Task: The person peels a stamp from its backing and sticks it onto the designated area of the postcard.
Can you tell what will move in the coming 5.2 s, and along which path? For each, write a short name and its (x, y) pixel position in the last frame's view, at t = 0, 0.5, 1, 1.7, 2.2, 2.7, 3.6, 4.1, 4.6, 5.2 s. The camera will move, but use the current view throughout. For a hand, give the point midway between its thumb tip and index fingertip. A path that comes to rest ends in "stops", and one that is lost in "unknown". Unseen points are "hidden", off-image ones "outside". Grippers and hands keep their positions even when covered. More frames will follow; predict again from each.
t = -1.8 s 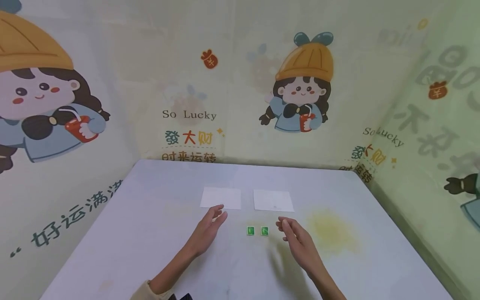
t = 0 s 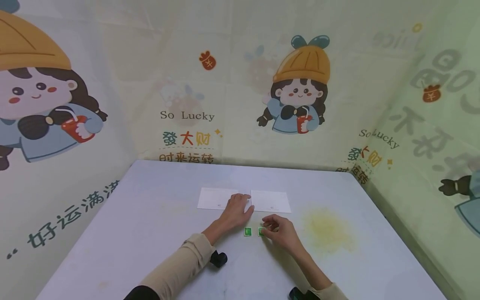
left hand: (251, 204) (255, 205) (257, 207) (256, 208) (254, 208) (254, 210) (250, 223) (251, 231) (259, 239) (259, 238)
right hand: (262, 229) (261, 230) (261, 230) (262, 230) (262, 230) (263, 228) (266, 229) (266, 232) (264, 235) (262, 239)

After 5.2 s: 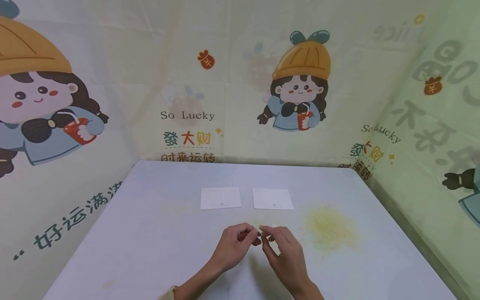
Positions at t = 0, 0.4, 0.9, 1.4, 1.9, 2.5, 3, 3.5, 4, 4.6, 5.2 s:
green postage stamp: (259, 231) (257, 231) (256, 233) (256, 234) (258, 234) (253, 233) (248, 231) (250, 232) (252, 237) (255, 241) (255, 241)
left hand: (259, 236) (259, 236) (258, 237) (255, 240) (255, 240) (247, 237) (243, 236) (244, 235) (248, 239) (250, 244) (251, 245)
right hand: (263, 237) (261, 240) (255, 240) (256, 243) (256, 245) (270, 237) (278, 232) (270, 236) (257, 249) (253, 254) (254, 254)

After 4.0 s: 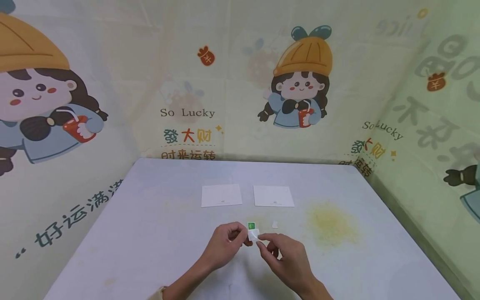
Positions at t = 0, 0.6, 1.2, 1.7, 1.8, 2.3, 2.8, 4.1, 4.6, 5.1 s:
green postage stamp: (253, 235) (256, 239) (257, 239) (261, 236) (263, 234) (268, 229) (278, 220) (292, 203) (291, 200) (292, 195)
left hand: (249, 237) (251, 242) (253, 243) (255, 241) (254, 240) (253, 236) (250, 228) (254, 214) (255, 207) (256, 204)
right hand: (258, 247) (254, 252) (255, 252) (263, 237) (265, 234) (270, 229) (281, 220) (297, 203) (296, 200) (297, 194)

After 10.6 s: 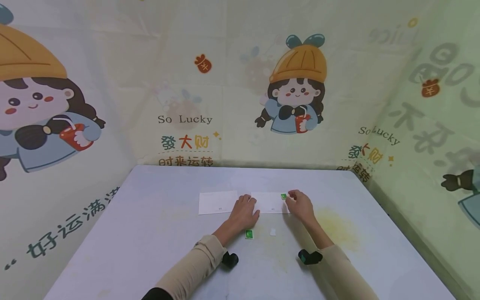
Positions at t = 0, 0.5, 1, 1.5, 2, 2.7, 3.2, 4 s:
right hand: (289, 198) (280, 201) stops

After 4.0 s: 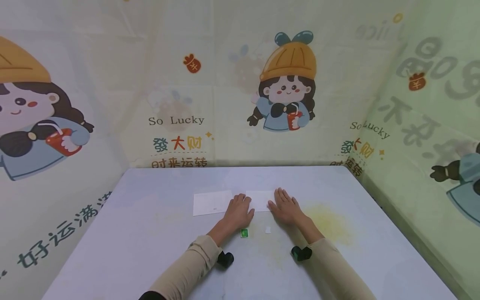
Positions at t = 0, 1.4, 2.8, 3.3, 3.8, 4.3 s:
left hand: (252, 207) (246, 204) (228, 206) (215, 206) (203, 206) (196, 206)
right hand: (274, 198) (289, 194) (282, 200) (275, 201) (265, 203) (256, 206)

